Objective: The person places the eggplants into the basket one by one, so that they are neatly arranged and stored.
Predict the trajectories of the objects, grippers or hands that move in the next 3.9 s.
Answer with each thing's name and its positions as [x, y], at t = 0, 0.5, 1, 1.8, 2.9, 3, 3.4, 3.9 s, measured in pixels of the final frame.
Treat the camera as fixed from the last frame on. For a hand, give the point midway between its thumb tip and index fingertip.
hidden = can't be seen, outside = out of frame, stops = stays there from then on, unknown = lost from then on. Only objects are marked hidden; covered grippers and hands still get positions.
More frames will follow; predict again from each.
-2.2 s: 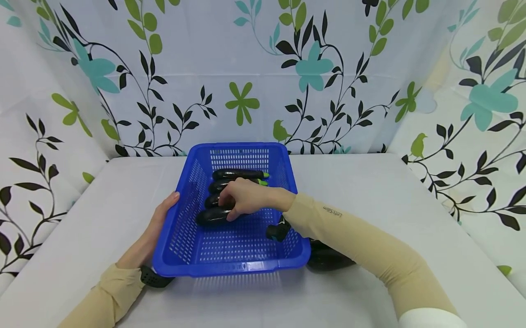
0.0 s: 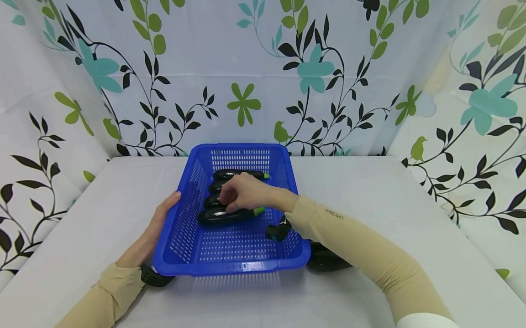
right hand: [220, 207] [220, 207] [218, 197] [241, 193] [272, 192] [277, 193] [295, 197] [308, 213]

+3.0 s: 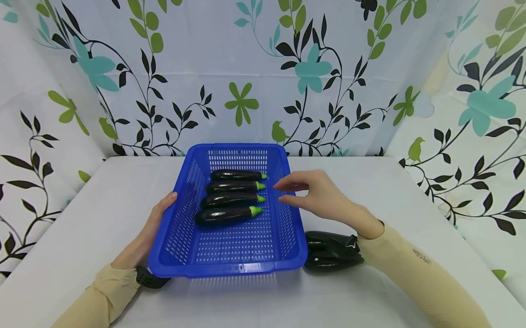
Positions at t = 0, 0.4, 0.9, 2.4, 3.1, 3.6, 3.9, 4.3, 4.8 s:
right hand: [274, 195] [292, 199] [306, 215] [307, 238] stops

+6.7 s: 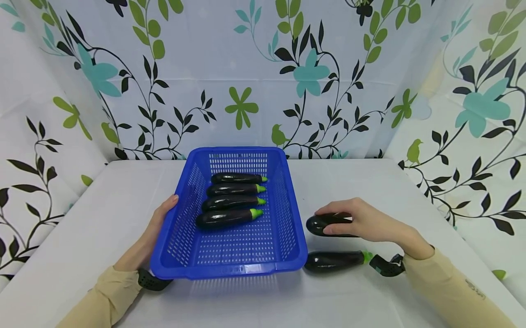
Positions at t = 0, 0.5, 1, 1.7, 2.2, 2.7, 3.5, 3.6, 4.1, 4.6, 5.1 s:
dark purple eggplant with green stem: [336, 226] [331, 212] [319, 211] [274, 210] [237, 205] [221, 206] [218, 230] [219, 233] [224, 239] stops
right hand: [316, 222] [310, 212] [296, 211] [251, 213] [224, 207] [197, 208] [191, 232] [190, 235] [196, 241] [196, 240] [196, 236]

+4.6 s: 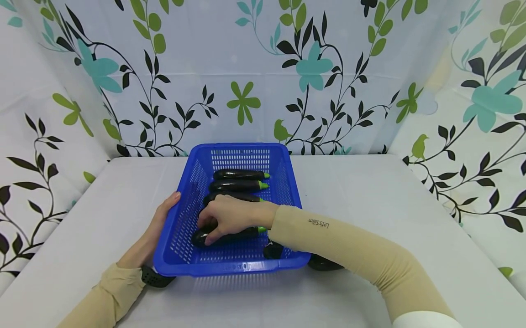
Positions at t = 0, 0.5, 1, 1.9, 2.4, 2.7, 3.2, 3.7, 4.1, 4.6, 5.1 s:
right hand: [198, 237] [198, 234] [196, 229] [197, 231] [198, 229] [198, 228] [198, 231] [197, 233] [195, 233] [196, 220] [217, 201]

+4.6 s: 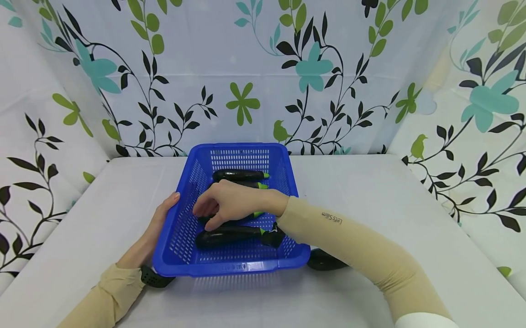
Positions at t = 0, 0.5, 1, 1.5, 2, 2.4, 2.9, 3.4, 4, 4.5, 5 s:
dark purple eggplant with green stem: [329, 261] [329, 261] [329, 261] [329, 261] [329, 261] [329, 261] [329, 261] [329, 261] [339, 258] stops
right hand: [196, 221] [217, 202] [247, 201] [280, 206] [311, 216] [319, 232] [320, 245] [320, 252] [320, 255] stops

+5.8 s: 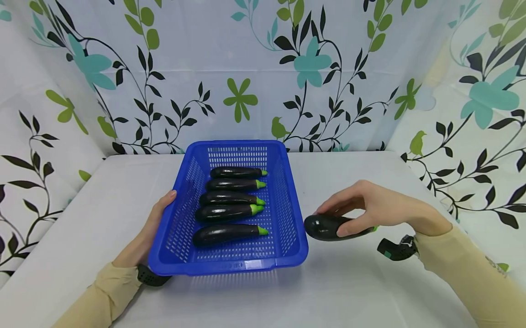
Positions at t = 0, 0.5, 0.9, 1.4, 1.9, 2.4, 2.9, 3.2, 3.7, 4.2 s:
dark purple eggplant with green stem: [338, 228] [284, 218] [253, 220] [233, 220] [224, 237] [226, 244] [228, 247] stops
right hand: [323, 222] [269, 215] [233, 219] [206, 221] [198, 239] [202, 247] [206, 252] [207, 254] [207, 253] [205, 246]

